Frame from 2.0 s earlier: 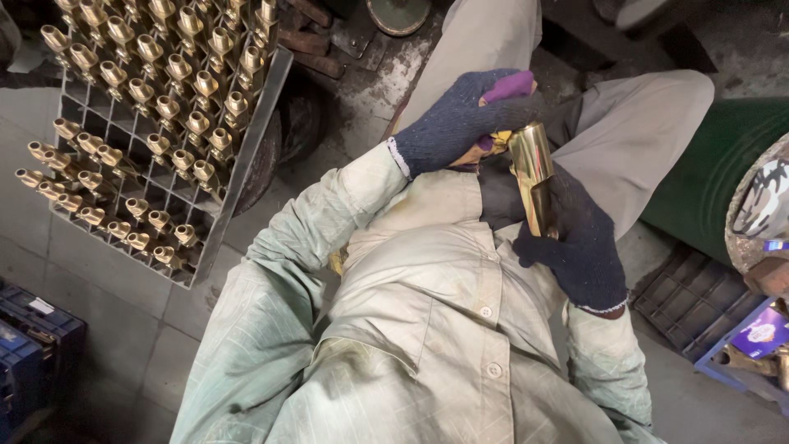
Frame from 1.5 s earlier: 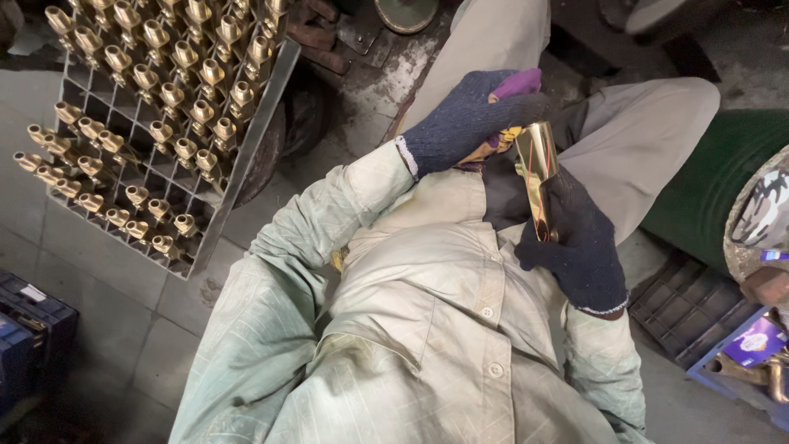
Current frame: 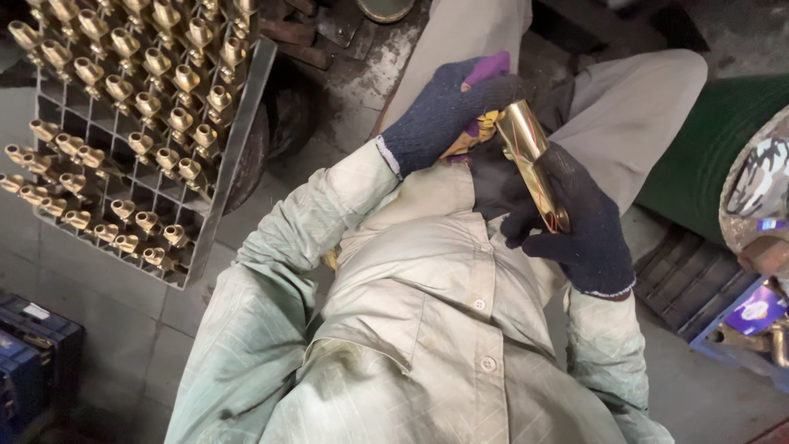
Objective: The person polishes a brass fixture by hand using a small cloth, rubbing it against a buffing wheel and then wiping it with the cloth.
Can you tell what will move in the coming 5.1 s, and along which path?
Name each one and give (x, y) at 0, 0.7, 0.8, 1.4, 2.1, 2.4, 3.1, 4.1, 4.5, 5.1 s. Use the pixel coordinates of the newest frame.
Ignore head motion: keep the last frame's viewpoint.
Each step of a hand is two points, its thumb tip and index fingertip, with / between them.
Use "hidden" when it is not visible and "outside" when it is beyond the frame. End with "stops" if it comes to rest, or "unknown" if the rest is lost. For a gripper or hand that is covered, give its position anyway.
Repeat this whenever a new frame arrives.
brass faucet body: (533, 164) (559, 158) (564, 154) (574, 158) (591, 160) (593, 159) (587, 161) (596, 140) (588, 136) (589, 134)
purple and yellow cloth: (481, 105) (480, 115) (483, 114) (488, 123) (488, 131) (487, 134) (479, 140) (526, 184) stops
left hand: (506, 93)/(521, 92) (495, 101)/(508, 102) (502, 127)/(518, 111) (506, 114)/(517, 99) (500, 149)/(517, 121) (508, 130)/(520, 113) (491, 136)/(508, 122) (543, 223)/(547, 199) (554, 220)/(553, 200) (552, 213)/(555, 185)
right hand: (525, 251)/(537, 151) (545, 225)/(586, 137) (557, 235)/(599, 140) (585, 183)/(681, 131) (590, 175)/(722, 128) (584, 175)/(682, 127) (598, 165)/(669, 129) (636, 95)/(629, 45) (582, 93)/(585, 64) (616, 84)/(621, 44)

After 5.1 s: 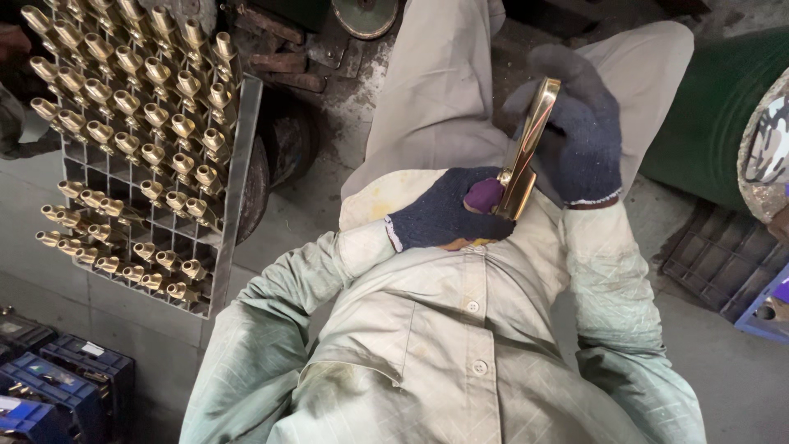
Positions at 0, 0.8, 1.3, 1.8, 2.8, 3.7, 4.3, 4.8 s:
brass faucet body: (526, 153) (459, 122) (402, 105) (450, 106) (425, 107) (493, 147) (513, 167) (520, 157)
purple and yellow cloth: (482, 200) (433, 189) (391, 173) (419, 169) (402, 171) (445, 203) (458, 214) (476, 209)
brown polishing compound bar: (780, 224) (780, 224) outside (762, 190) (560, 60) (693, 164) (788, 238) (788, 238)
left hand: (508, 229)/(510, 201) (461, 197)/(469, 173) (416, 174)/(419, 157) (446, 181)/(450, 156) (428, 179)/(431, 157) (475, 227)/(488, 189) (483, 247)/(494, 215) (505, 217)/(504, 211)
right hand: (537, 107)/(536, 70) (757, 237)/(772, 241) (767, 212)/outside (708, 190)/(750, 191) (555, 73)/(559, 46) unknown

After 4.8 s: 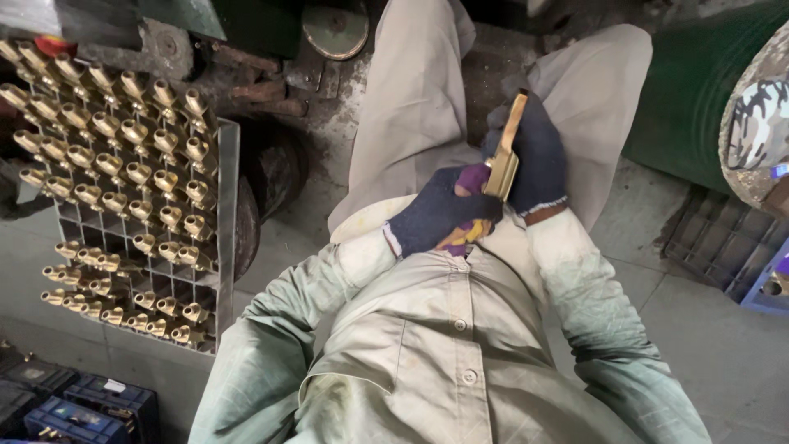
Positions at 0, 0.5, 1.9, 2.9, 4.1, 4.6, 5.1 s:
brass faucet body: (507, 148) (529, 72) (534, 50) (524, 148) (504, 201) stops
purple and yellow cloth: (470, 202) (502, 117) (508, 87) (478, 198) (450, 249) (449, 251) (446, 245)
left hand: (498, 207)/(496, 202) (528, 105)/(525, 117) (533, 65)/(529, 85) (497, 219)/(506, 188) (472, 286)/(490, 228) (470, 286)/(490, 228) (468, 274)/(485, 219)
right hand: (532, 103)/(506, 104) (539, 25)/(517, 32) (539, 20)/(512, 22) (559, 100)/(534, 88) (495, 161)/(509, 132) (491, 170)/(499, 150) (501, 160)/(510, 159)

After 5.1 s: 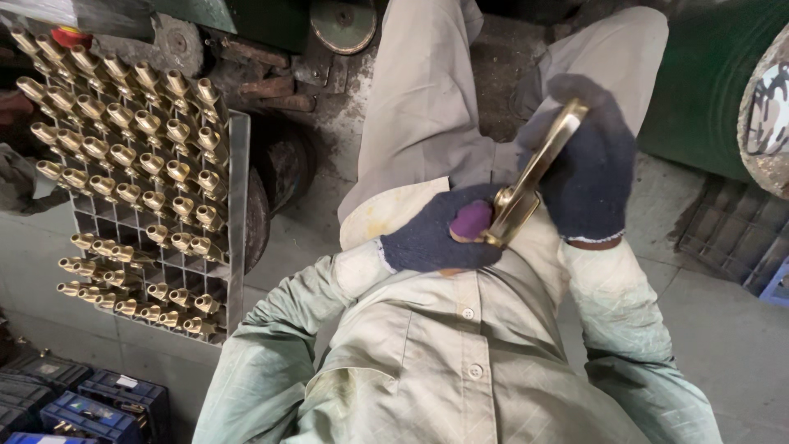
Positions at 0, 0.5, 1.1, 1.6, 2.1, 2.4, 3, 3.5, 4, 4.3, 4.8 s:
brass faucet body: (534, 175) (541, 177) (525, 193) (555, 163) (555, 80) (564, 46) (567, 39) (569, 43) (565, 41) stops
purple and yellow cloth: (470, 226) (438, 168) (424, 170) (488, 133) (509, 86) (522, 62) stops
left hand: (494, 255)/(510, 199) (472, 167)/(476, 146) (451, 170)/(461, 153) (514, 117)/(517, 106) (518, 49)/(524, 58) (536, 34)/(534, 26) (540, 40)/(543, 19) (538, 47)/(539, 22) (539, 44)/(545, 22) (531, 31)/(542, 31) (536, 40)/(539, 16)
right hand: (529, 134)/(538, 132) (607, 187)/(603, 175) (567, 230)/(581, 189) (557, 204)/(576, 166) (561, 99)/(559, 87) (561, 53)/(567, 59) (564, 32)/(568, 28) (568, 33)/(574, 32) (561, 30)/(561, 27) (560, 23)/(562, 17) (562, 24)/(560, 24)

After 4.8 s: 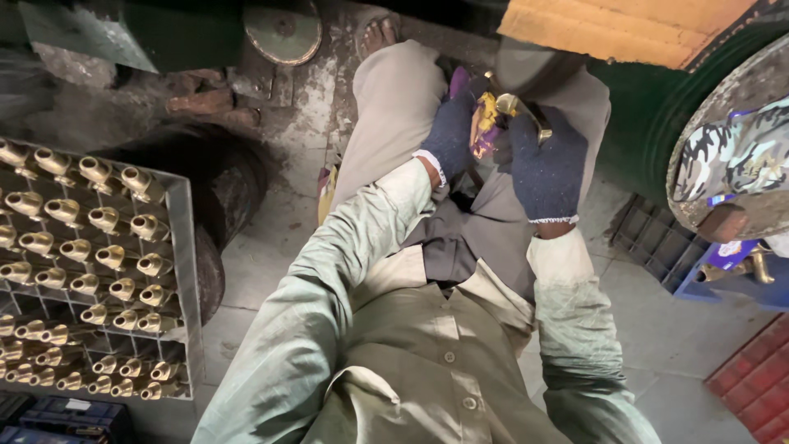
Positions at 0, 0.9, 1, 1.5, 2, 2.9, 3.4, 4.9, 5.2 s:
brass faucet body: (518, 107) (496, 266) (498, 274) (499, 282) (495, 277) (490, 114) (493, 97) (505, 104) (501, 247)
purple and yellow cloth: (477, 113) (445, 248) (446, 260) (447, 261) (446, 254) (448, 104) (457, 90) (467, 96) (453, 226)
left hand: (490, 97)/(493, 71) (459, 239)/(475, 199) (461, 249)/(478, 211) (461, 254)/(481, 211) (459, 243)/(479, 205) (463, 82)/(470, 75) (467, 72)/(474, 44) (477, 66)/(482, 61) (459, 212)/(473, 187)
right hand: (517, 116)/(514, 109) (490, 296)/(507, 261) (488, 302)/(501, 272) (487, 311)/(511, 278) (481, 310)/(495, 287) (487, 140)/(480, 148) (489, 114)/(490, 118) (500, 120)/(504, 130) (495, 287)/(509, 251)

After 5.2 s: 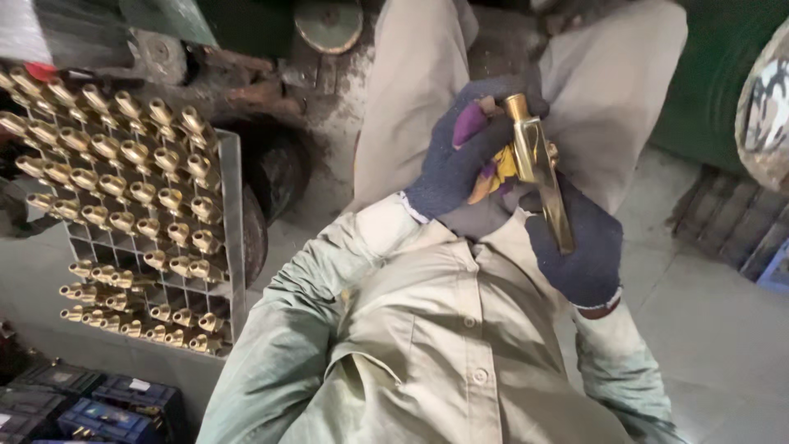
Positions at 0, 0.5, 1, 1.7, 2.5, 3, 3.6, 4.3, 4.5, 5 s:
brass faucet body: (539, 170) (538, 197) (539, 200) (546, 53) (550, 48) (545, 37) (525, 180) (524, 193) (526, 192) (531, 191)
purple and yellow cloth: (487, 152) (482, 175) (482, 180) (505, 62) (512, 61) (507, 57) (464, 167) (466, 179) stops
left hand: (494, 134)/(508, 109) (498, 177)/(509, 124) (502, 171)/(517, 122) (523, 24)/(537, 24) (523, 43)/(528, 29) (510, 26)/(524, 30) (484, 156)/(492, 119) (484, 179)/(491, 151) (486, 185)/(494, 159) (491, 176)/(500, 145)
right hand: (534, 217)/(548, 175) (528, 238)/(555, 201) (531, 237)/(552, 198) (538, 70)/(537, 73) (541, 40)/(540, 52) (538, 29)/(548, 50) (523, 220)/(548, 175) (522, 232)/(543, 191) stops

